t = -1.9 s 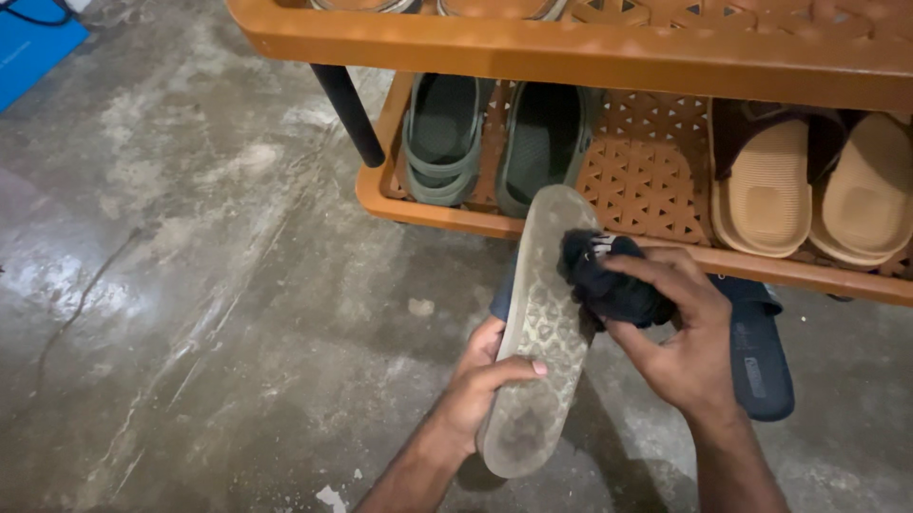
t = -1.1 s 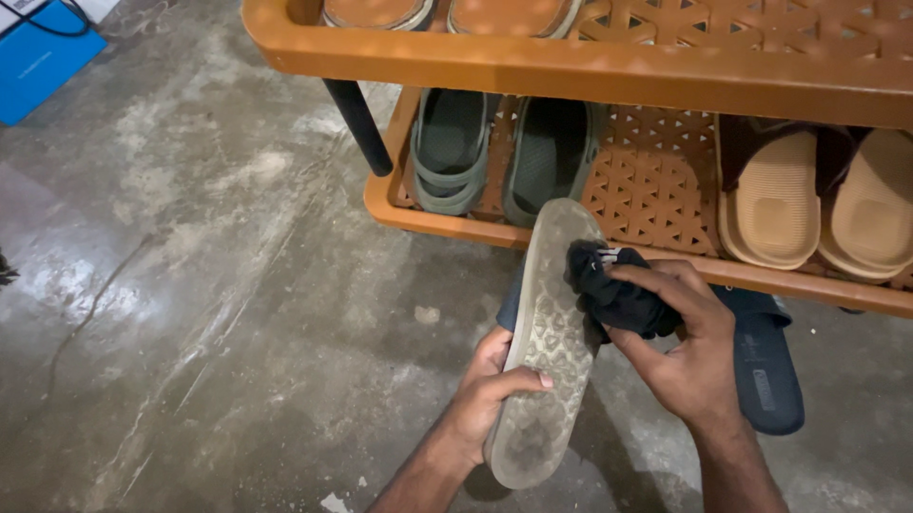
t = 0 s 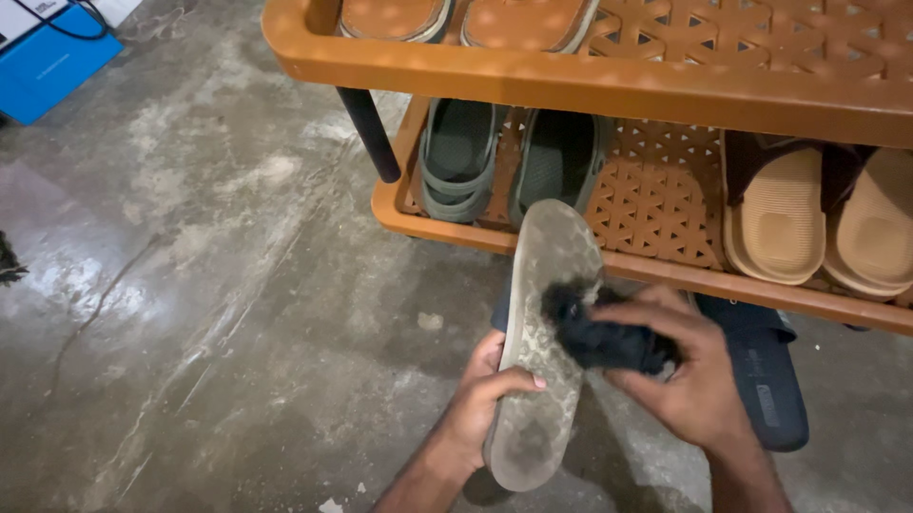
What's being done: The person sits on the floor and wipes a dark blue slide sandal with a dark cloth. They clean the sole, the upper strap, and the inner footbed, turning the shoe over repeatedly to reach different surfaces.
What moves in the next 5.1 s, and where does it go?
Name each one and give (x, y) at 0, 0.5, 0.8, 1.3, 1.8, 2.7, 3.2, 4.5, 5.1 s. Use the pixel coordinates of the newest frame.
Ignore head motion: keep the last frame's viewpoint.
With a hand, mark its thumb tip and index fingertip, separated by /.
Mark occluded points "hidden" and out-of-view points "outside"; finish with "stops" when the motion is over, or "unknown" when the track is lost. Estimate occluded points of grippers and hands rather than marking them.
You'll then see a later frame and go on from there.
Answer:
dark blue slide sandal with grey sole: (544, 345) (537, 340) (546, 341) (536, 341) (535, 335) (486, 309) (510, 320) (546, 337) (519, 330)
dark cloth with white lettering: (602, 333) (586, 353) (612, 305) (585, 351) (587, 345) (541, 377) (555, 340) (590, 324) (563, 343)
left hand: (538, 380)/(546, 332) (530, 374)/(536, 331) (536, 364)/(541, 334) (521, 343)/(530, 333) (520, 339)/(527, 329) (465, 320)/(479, 307) (497, 335)/(506, 306) (537, 350)/(542, 341) (503, 342)/(513, 337)
right hand: (600, 376)/(593, 315) (586, 401)/(565, 344) (605, 348)/(612, 283) (601, 408)/(561, 343) (590, 390)/(571, 328) (555, 428)/(524, 361) (549, 380)/(552, 324) (593, 367)/(596, 311) (591, 398)/(560, 313)

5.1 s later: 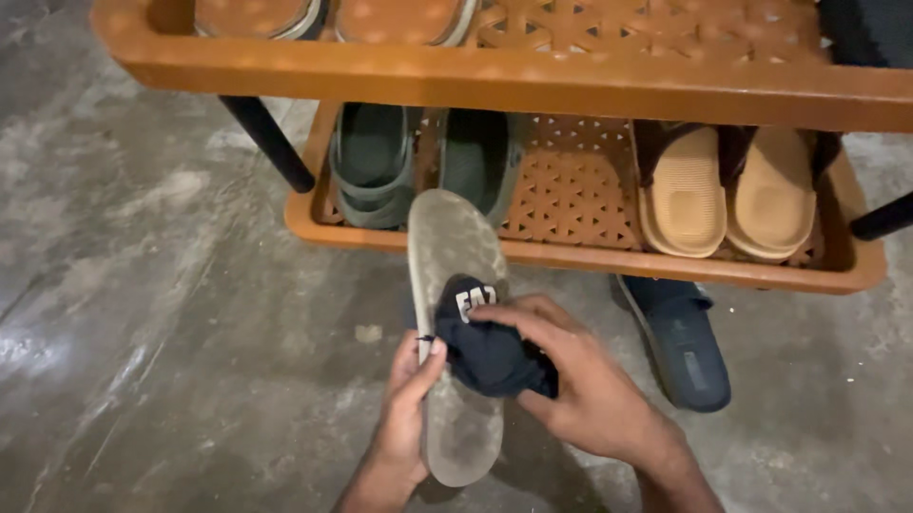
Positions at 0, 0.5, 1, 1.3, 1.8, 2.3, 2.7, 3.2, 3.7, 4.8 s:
dark blue slide sandal with grey sole: (455, 333) (468, 345) (471, 347) (461, 349) (468, 347) (469, 349) (471, 348) (470, 349) (474, 349) (491, 351)
dark cloth with white lettering: (489, 345) (503, 349) (506, 390) (497, 384) (499, 357) (492, 340) (502, 366) (480, 360) (579, 312) (546, 303)
left hand: (440, 348)/(450, 341) (463, 358)/(471, 353) (475, 361)/(477, 344) (467, 352)/(468, 346) (445, 342)/(470, 333) (466, 346)/(471, 333) (450, 335)/(478, 334) (423, 330)/(470, 322) (432, 331)/(477, 326) (467, 344)/(488, 326)
right hand: (523, 396)/(482, 316) (498, 351)/(518, 293) (498, 328)/(484, 338) (497, 411)/(493, 351) (521, 348)/(503, 316) (500, 390)/(499, 308) (520, 337)/(510, 358) (502, 394)/(479, 320) (564, 294)/(597, 293) (530, 319)/(562, 273)

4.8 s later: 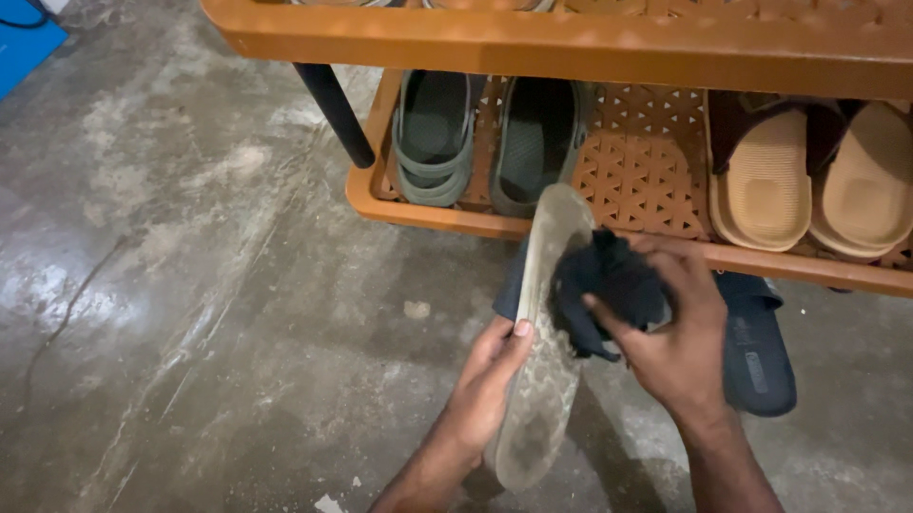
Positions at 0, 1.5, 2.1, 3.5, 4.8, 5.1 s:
dark cloth with white lettering: (608, 291) (606, 290) (618, 289) (612, 264) (615, 282) (600, 309)
left hand: (521, 327)/(539, 311) (551, 398)/(545, 324) (539, 406)/(530, 325) (534, 406)/(542, 322) (525, 408)/(536, 323) (515, 399)/(532, 313)
right hand: (590, 307)/(628, 260) (589, 322)/(586, 275) (608, 333)/(601, 271) (606, 317)/(638, 230) (602, 326)/(606, 275) (614, 335)/(593, 297)

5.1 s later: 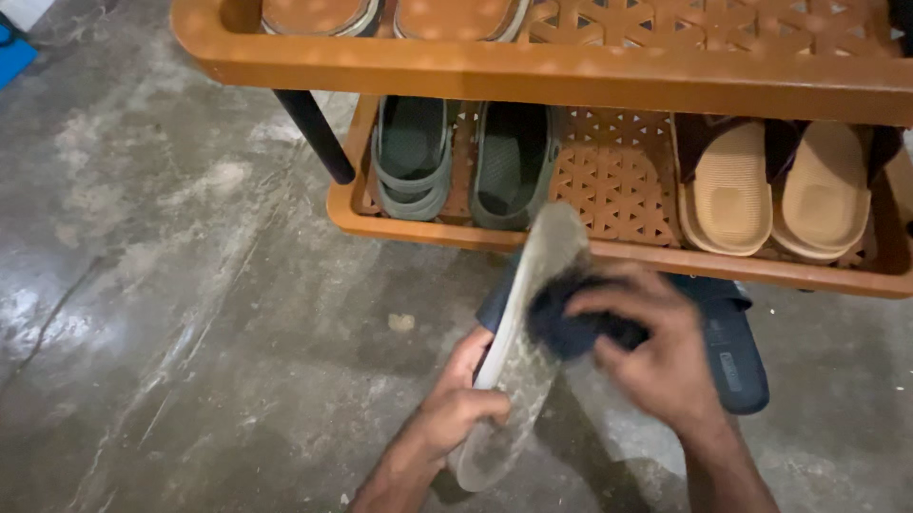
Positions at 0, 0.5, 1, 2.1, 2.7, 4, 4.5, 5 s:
dark blue slide sandal with grey sole: (522, 346) (537, 366) (543, 375) (563, 380) (560, 385) (515, 347) (521, 354) (470, 325)
dark cloth with white lettering: (579, 318) (631, 276) (629, 284) (651, 287) (648, 292) (588, 407) (572, 300) (517, 422)
left hand: (502, 409)/(515, 324) (499, 424)/(527, 350) (504, 433)/(536, 345) (528, 452)/(538, 371) (520, 453)/(537, 373) (494, 351)/(509, 323) (488, 337)/(521, 337) (432, 319)/(465, 308)
right hand: (594, 343)/(572, 307) (642, 296)/(619, 263) (625, 307)/(619, 269) (639, 282)/(636, 255) (641, 282)/(636, 259) (561, 400)/(554, 368) (554, 330)/(559, 275) (538, 465)/(503, 442)

